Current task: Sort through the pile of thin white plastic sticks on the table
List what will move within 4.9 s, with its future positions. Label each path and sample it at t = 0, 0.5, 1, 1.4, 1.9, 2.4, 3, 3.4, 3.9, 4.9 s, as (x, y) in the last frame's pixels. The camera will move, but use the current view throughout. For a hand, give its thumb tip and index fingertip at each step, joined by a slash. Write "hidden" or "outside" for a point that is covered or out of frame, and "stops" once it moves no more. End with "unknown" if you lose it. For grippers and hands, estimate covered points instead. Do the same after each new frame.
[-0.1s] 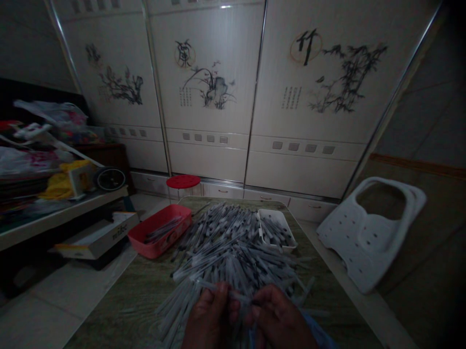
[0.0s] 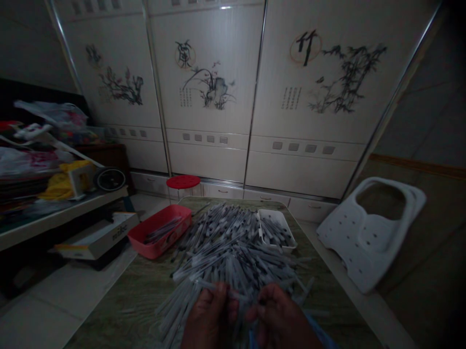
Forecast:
thin translucent white plastic stick: hidden hidden hidden hidden hidden (255, 291) (257, 304) stops
left hand: (226, 283)/(227, 292) (218, 276)/(221, 277) (224, 280)/(220, 267) (204, 279)/(207, 266) (200, 278)/(204, 279) (235, 304)/(241, 299) (247, 312)/(249, 322) (245, 312)/(248, 323) (244, 317)/(246, 327) (241, 316)/(243, 323)
right hand: (252, 301)/(257, 304) (254, 298)/(258, 318) (287, 276)/(282, 267) (275, 282)/(270, 263) (268, 280)/(265, 271) (273, 281)/(272, 298) (269, 290)/(272, 320) (268, 290)/(275, 317) (272, 291)/(277, 322) (269, 293)/(275, 318)

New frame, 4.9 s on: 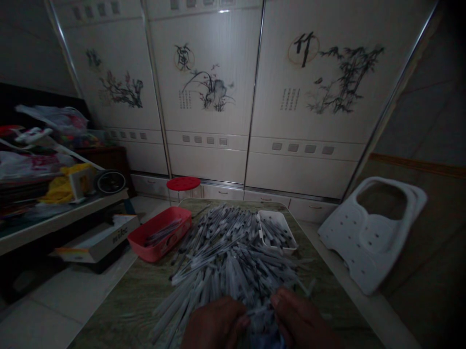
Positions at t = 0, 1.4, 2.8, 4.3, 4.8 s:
thin translucent white plastic stick: (257, 310) (254, 314) hidden (222, 297) (227, 304)
left hand: (242, 319)/(244, 326) (240, 322)/(242, 334) (219, 285)/(226, 285) (222, 278)/(224, 288) (225, 280)/(226, 292)
right hand: (270, 296)/(276, 321) (268, 306)/(274, 329) (278, 284)/(274, 280) unknown

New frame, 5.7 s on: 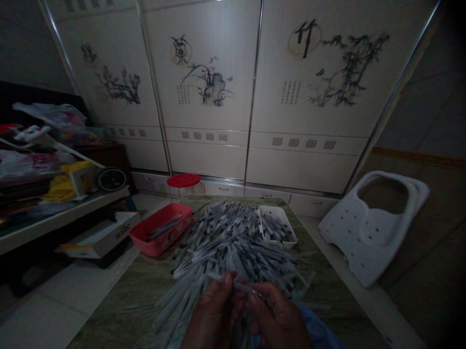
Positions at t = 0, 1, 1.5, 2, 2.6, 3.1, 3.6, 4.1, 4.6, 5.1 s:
thin translucent white plastic stick: (234, 284) (278, 262) (295, 253) hidden hidden hidden hidden hidden hidden hidden
thin translucent white plastic stick: hidden hidden hidden hidden (249, 282) (256, 295) (268, 289) (294, 273) (257, 284) (232, 285)
left hand: (233, 277)/(233, 276) (181, 267)/(179, 263) (182, 275)/(188, 265) (183, 271)/(187, 268) (229, 294)/(233, 286) (247, 307)/(246, 323) unknown

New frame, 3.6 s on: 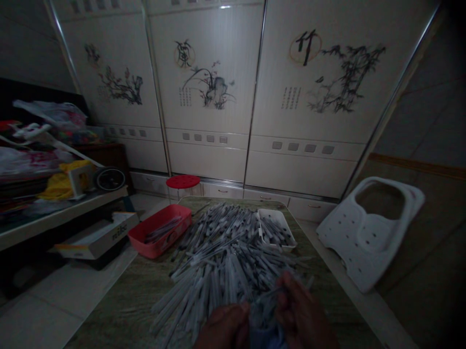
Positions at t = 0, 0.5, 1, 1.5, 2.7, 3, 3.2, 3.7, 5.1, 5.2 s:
thin translucent white plastic stick: (268, 293) (294, 277) (257, 288) (232, 289) (226, 289) (226, 289) (226, 289) (226, 291) (185, 275) (196, 279)
right hand: (291, 270)/(286, 286) (293, 268)/(287, 276) (264, 284)/(253, 284) (261, 281)/(251, 315) (257, 288)/(249, 316) (251, 295)/(248, 316) (249, 294)/(249, 314) (251, 288)/(249, 313) (284, 274)/(284, 289) (284, 273)/(282, 281)

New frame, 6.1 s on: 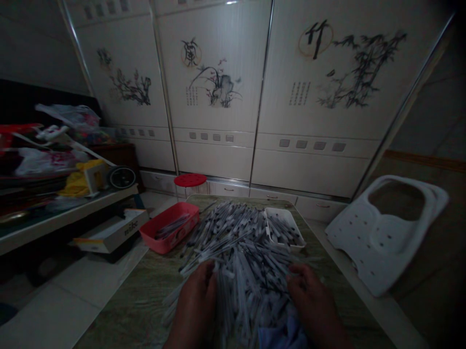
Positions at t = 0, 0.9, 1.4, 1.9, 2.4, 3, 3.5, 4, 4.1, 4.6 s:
thin translucent white plastic stick: hidden hidden (224, 263) (228, 296) (177, 274) (229, 279) (236, 283) (229, 285) stops
left hand: (217, 274)/(218, 264) (213, 259)/(217, 259) (234, 276)/(234, 280) (226, 285)/(230, 286) (186, 265)/(189, 271) (224, 286)/(229, 269) (232, 284)/(230, 272) (229, 280)/(232, 286) stops
right hand: (291, 275)/(289, 272) (313, 277)/(307, 279) (277, 291)/(268, 312) (252, 312)/(243, 344) (259, 307)/(258, 320) (264, 288)/(253, 313) (255, 291)/(251, 321) (254, 294)/(250, 322) (255, 290)/(249, 320) (252, 294)/(248, 322)

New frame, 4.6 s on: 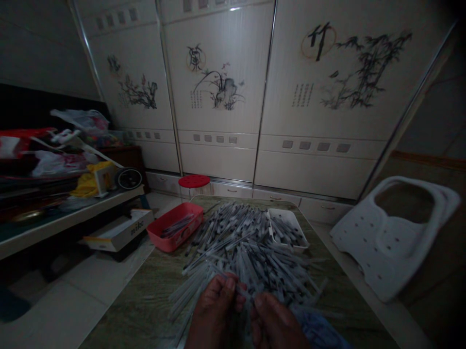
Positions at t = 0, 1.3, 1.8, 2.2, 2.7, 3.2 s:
thin translucent white plastic stick: (233, 283) (232, 282) (231, 283) (227, 280) (205, 262) hidden
left hand: (234, 278)/(236, 284) (236, 279)/(236, 287) (232, 275)/(233, 288) (226, 272)/(227, 286) (215, 265)/(212, 261) (192, 272)/(198, 264)
right hand: (255, 290)/(251, 318) (253, 294)/(251, 310) (247, 298)/(255, 308) (252, 292)/(254, 303) (289, 276)/(286, 275) (291, 273)/(285, 256)

